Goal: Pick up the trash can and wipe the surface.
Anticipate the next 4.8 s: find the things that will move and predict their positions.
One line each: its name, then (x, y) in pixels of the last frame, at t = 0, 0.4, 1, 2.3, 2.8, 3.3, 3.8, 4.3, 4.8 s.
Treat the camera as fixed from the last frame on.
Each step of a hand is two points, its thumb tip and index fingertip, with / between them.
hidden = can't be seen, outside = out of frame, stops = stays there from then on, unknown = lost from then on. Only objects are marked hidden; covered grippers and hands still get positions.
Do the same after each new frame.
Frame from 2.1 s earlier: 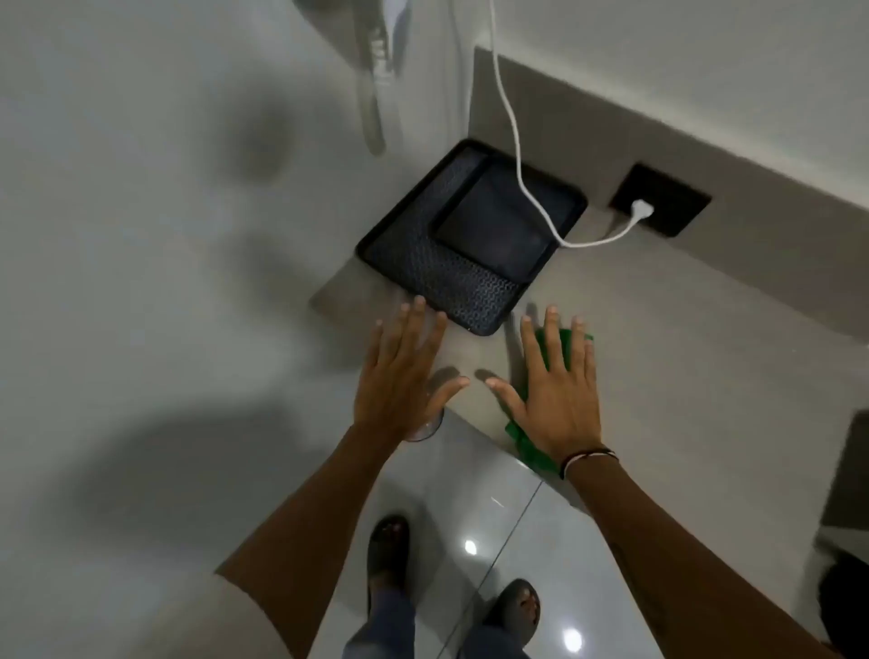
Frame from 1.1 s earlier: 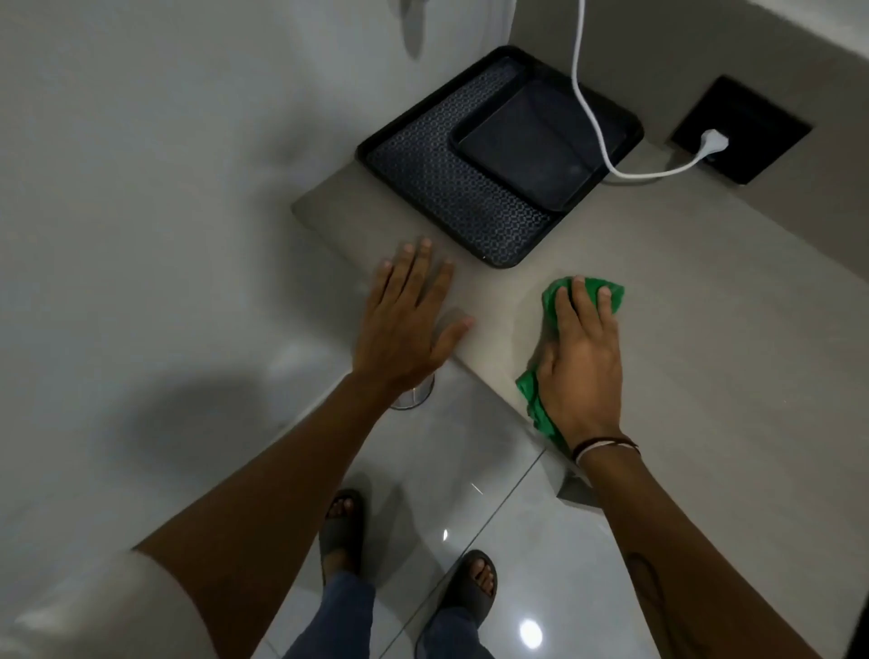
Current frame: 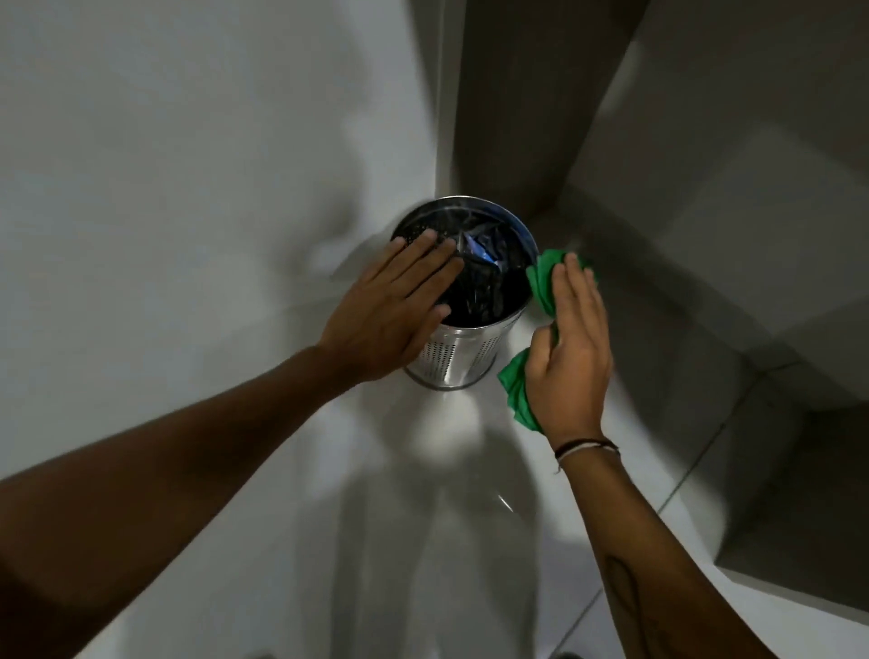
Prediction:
green cleaning cloth: (542, 296) (554, 276) (591, 337) (450, 294) (472, 321) (448, 308) (465, 325) (491, 340) (455, 276)
perforated steel trash can: (462, 292) (459, 306) (434, 366) (431, 389) (425, 401) (433, 410) (426, 404) (428, 393) (439, 384)
left hand: (443, 303)/(449, 254) (456, 323)/(442, 311) (434, 295)/(411, 319) (430, 252)/(394, 295) (406, 270)/(373, 313) (406, 274)/(370, 317) (416, 269)/(379, 311) (413, 266)/(365, 301) (406, 238)/(387, 295)
right hand: (557, 334)/(568, 270) (558, 314)/(579, 257) (590, 352)/(618, 304) (436, 338)/(441, 282) (503, 301)/(497, 261) (452, 331)/(461, 277) (505, 301)/(508, 262) (515, 319)/(508, 287) (449, 318)/(459, 271)

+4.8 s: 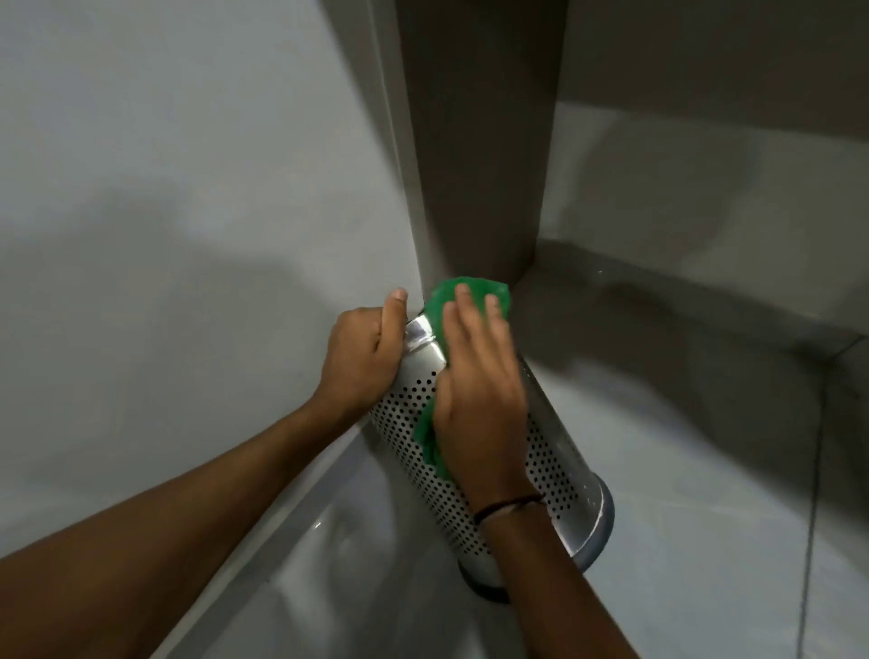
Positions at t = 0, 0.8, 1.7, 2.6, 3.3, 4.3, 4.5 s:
green cleaning cloth: (459, 315) (458, 325) (437, 356) (503, 366) (489, 309) (568, 454) (526, 398)
perforated steel trash can: (475, 446) (483, 431) (489, 426) (484, 430) (499, 415) (483, 408) (488, 412)
left hand: (396, 289)/(389, 355) (424, 287)/(409, 326) (426, 297)/(402, 333) (441, 371)/(433, 355) (451, 382)/(451, 371) (465, 380)/(449, 375) (478, 363)/(449, 377)
right hand: (465, 365)/(462, 308) (458, 382)/(441, 328) (469, 403)/(431, 362) (515, 386)/(502, 335) (485, 365)/(485, 298) (552, 479)/(572, 429) (515, 430)/(533, 376)

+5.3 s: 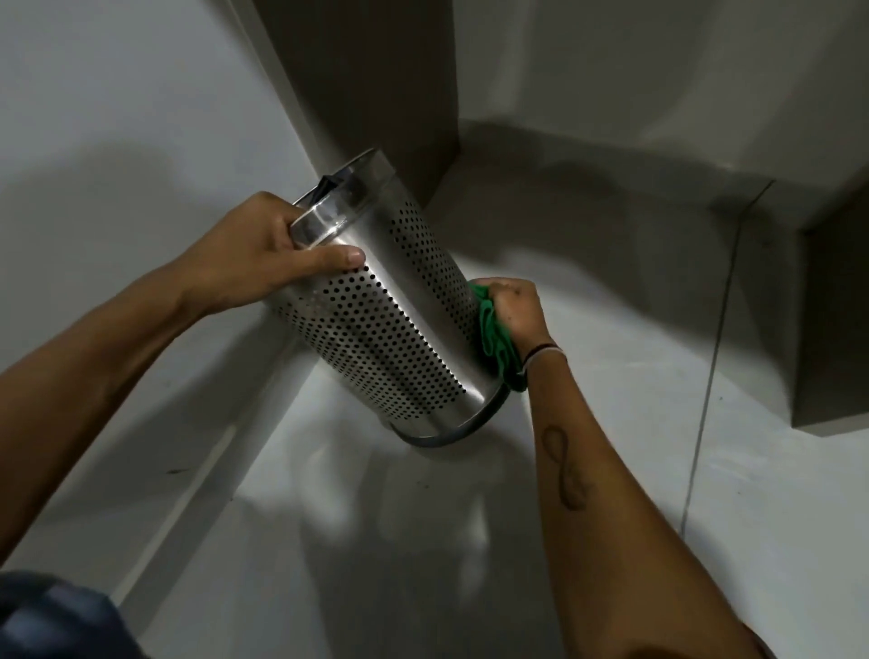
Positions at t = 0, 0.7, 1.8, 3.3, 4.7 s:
green cleaning cloth: (493, 336) (488, 355) (490, 360) (478, 354) (406, 198)
perforated steel trash can: (387, 302) (385, 303) (385, 312) (386, 285) (401, 276)
left hand: (359, 259)/(315, 274) (353, 273)/(294, 281) (352, 289)/(295, 297) (391, 204)/(371, 226) (351, 179)/(322, 257)
right hand: (479, 294)/(461, 298) (475, 310)/(465, 321) (488, 310)/(466, 308) (446, 393)/(490, 335) (381, 252)/(396, 184)

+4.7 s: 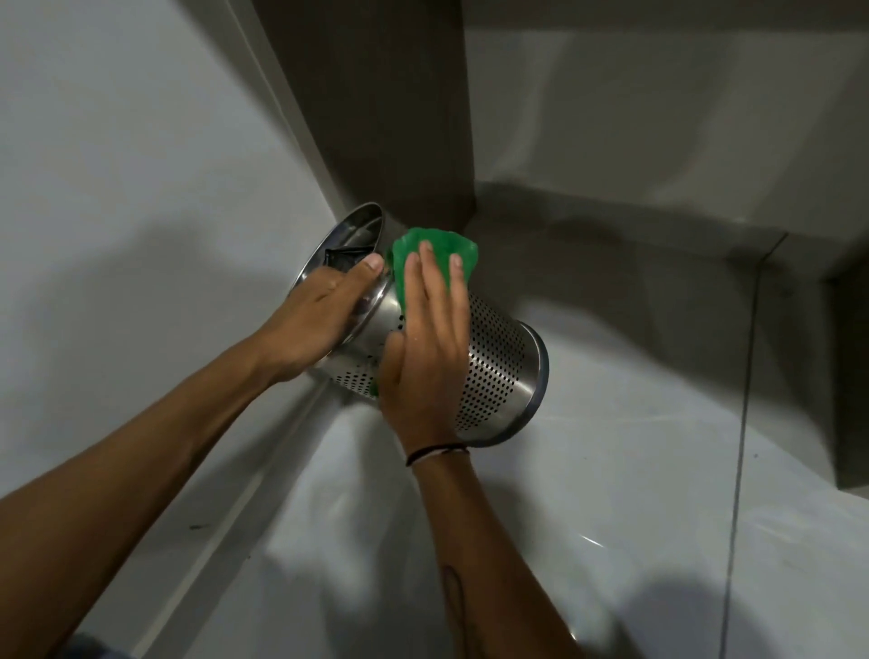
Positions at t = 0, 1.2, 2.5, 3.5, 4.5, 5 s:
green cleaning cloth: (429, 266) (376, 244) (397, 246) (411, 301) (424, 295) (399, 285)
perforated steel trash can: (424, 337) (417, 357) (407, 346) (407, 366) (427, 370) (424, 367)
left hand: (379, 252)/(350, 319) (354, 326)/(355, 346) (350, 320)/(338, 359) (357, 367)/(346, 367) (360, 266)/(350, 324) (349, 263)/(342, 318)
right hand: (405, 315)/(420, 253) (386, 298)/(364, 230) (416, 293)/(387, 233) (425, 284)/(392, 237) (404, 346)/(400, 295) (381, 338)/(374, 290)

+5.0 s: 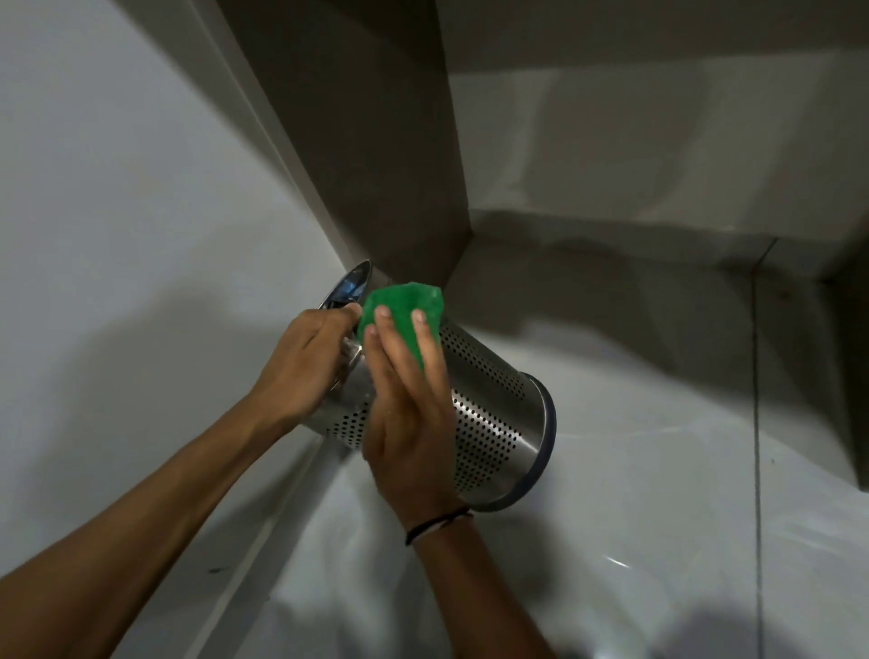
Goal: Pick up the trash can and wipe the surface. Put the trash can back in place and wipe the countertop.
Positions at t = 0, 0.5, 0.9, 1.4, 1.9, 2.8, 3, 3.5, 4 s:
green cleaning cloth: (402, 318) (440, 329) (500, 383) (546, 386) (532, 350) hidden hidden hidden hidden
perforated steel trash can: (432, 394) (426, 392) (415, 390) (427, 391) (401, 344) (251, 91) stops
left hand: (353, 300)/(350, 353) (353, 301)/(348, 355) (362, 307)/(348, 363) (452, 378)/(421, 385) (425, 387)/(413, 376) unknown
right hand: (388, 369)/(378, 324) (427, 376)/(424, 324) (504, 416)/(505, 367) (558, 413)/(553, 366) (558, 335)/(548, 288) unknown

